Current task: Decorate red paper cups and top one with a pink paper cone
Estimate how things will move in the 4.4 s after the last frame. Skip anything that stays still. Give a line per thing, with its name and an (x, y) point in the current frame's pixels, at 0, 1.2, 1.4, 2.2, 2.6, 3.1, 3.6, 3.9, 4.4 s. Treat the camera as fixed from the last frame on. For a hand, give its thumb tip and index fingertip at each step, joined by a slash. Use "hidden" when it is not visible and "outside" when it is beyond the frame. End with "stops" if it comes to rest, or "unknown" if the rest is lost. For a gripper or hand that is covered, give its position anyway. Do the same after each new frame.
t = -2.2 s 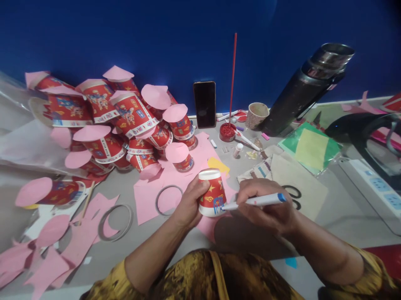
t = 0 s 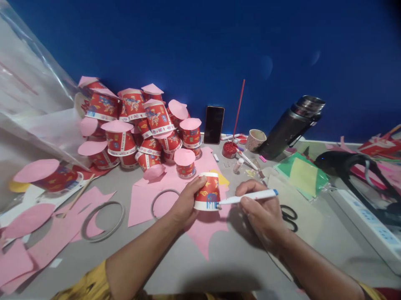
white marker with blue end: (249, 197) (250, 205) (248, 207) (249, 208) (249, 209) (247, 209) (247, 209) (252, 206) (249, 207)
left hand: (209, 175)/(214, 180) (211, 178)/(214, 183) (213, 179)/(216, 182) (215, 180)/(217, 182) (217, 181)/(217, 181) stops
right hand: (239, 199)/(238, 199) (236, 205)/(235, 208) (236, 208)/(235, 211) stops

